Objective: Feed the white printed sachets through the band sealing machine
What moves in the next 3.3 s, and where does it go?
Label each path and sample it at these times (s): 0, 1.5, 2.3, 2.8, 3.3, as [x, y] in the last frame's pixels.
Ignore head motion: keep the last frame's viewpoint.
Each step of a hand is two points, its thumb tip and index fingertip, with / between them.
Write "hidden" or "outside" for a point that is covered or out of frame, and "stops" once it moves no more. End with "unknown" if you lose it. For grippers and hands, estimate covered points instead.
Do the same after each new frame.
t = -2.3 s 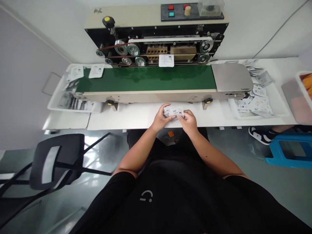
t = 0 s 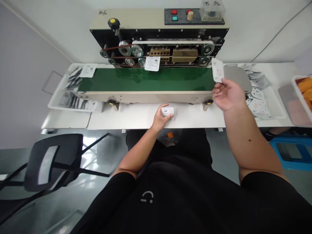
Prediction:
white printed sachet: [218, 70] [109, 63] stops
white printed sachet: [168, 112] [174, 107] [205, 61] [182, 57] [182, 57]
left hand: [174, 115]/[168, 106] [167, 111]/[168, 109] [168, 111]/[170, 109] stops
right hand: [219, 78]/[219, 84] [178, 114]/[179, 117] [210, 69]/[211, 68] [202, 68]/[201, 70] [249, 103]/[261, 100]

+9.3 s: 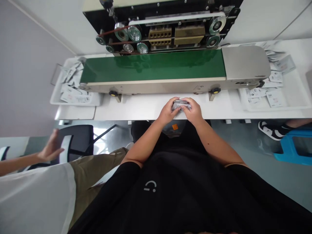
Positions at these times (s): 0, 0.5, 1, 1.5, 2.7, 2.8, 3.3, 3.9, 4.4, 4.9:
white printed sachet: hidden hidden hidden hidden [211, 86] [215, 81] [234, 38] [204, 41] [180, 45] [180, 45]
left hand: [180, 109]/[178, 99] [180, 108]/[177, 96] [180, 108]/[177, 97] [181, 108]/[176, 99] [180, 109]/[176, 104] [180, 109]/[176, 104] [180, 109]/[176, 105] [180, 109]/[176, 105] [180, 107]/[175, 103] [182, 109]/[177, 102]
right hand: [182, 107]/[181, 101] [180, 107]/[179, 100] [183, 107]/[184, 101] [187, 103]/[189, 103] [212, 88]/[213, 83] [216, 83]/[217, 78] [241, 46]/[244, 39] [212, 44]/[214, 42] [191, 100]/[193, 96] [187, 100]/[190, 98]

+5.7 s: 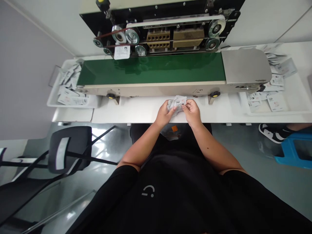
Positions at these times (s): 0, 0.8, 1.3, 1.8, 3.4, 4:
stack of white printed sachets: [175, 105] [174, 105] [174, 105] [173, 104] [167, 106] [167, 106]
white printed sachet: [179, 102] [232, 49] [216, 45] [191, 47] stops
white printed sachet: hidden hidden hidden hidden [241, 40] [212, 44]
left hand: [176, 107]/[174, 103] [175, 107]/[172, 104] [175, 107]/[172, 104] [175, 107]/[171, 104] [170, 105]/[166, 102] [170, 106]/[166, 102]
right hand: [181, 105]/[185, 106] [236, 56]/[238, 55] [222, 49]/[224, 46] [191, 96]/[193, 95] [241, 47]/[241, 45] [219, 44]/[216, 45]

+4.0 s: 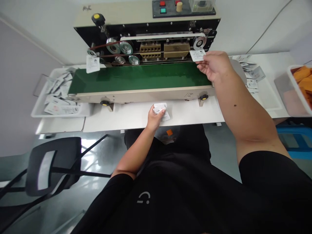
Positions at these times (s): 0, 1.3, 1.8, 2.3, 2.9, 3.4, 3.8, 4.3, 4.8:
white printed sachet: [197, 55] [144, 62] [144, 62] [144, 62] [144, 62] hidden hidden hidden hidden
white printed sachet: hidden [168, 107] [190, 91] [218, 51] [191, 56] [170, 59] stops
white printed sachet: hidden hidden [165, 110] [164, 110] [163, 110] [166, 109] [174, 109] [170, 109] [219, 61]
left hand: [165, 110]/[161, 107] [169, 111]/[165, 108] [165, 110]/[164, 106] [165, 110]/[165, 107] [165, 110]/[165, 107] [167, 111]/[163, 111] [172, 113]/[171, 112] [171, 113]/[165, 108] [167, 111]/[164, 105]
right hand: [203, 55]/[201, 56] [171, 112]/[171, 109] [189, 96]/[189, 95] [222, 60]/[224, 53] [201, 58]/[200, 54] [171, 113]/[170, 110] [178, 110]/[178, 108] [173, 112]/[174, 112] [219, 72]/[219, 67]

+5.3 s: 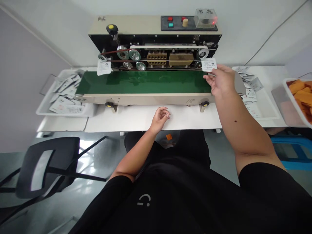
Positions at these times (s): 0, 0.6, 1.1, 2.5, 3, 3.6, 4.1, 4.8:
white printed sachet: [209, 64] [184, 63] [184, 63] [184, 63] [184, 63] hidden hidden hidden
stack of white printed sachets: hidden hidden hidden hidden hidden [263, 83] [205, 115] [171, 114]
left hand: [169, 114]/[166, 110] [168, 115]/[166, 110] [170, 114]/[168, 110] [169, 114]/[168, 112] [170, 113]/[168, 112] [170, 114]/[169, 112] [177, 123]/[174, 112] [173, 117]/[169, 109]
right hand: [211, 73]/[212, 66] [234, 75]/[236, 68] unknown

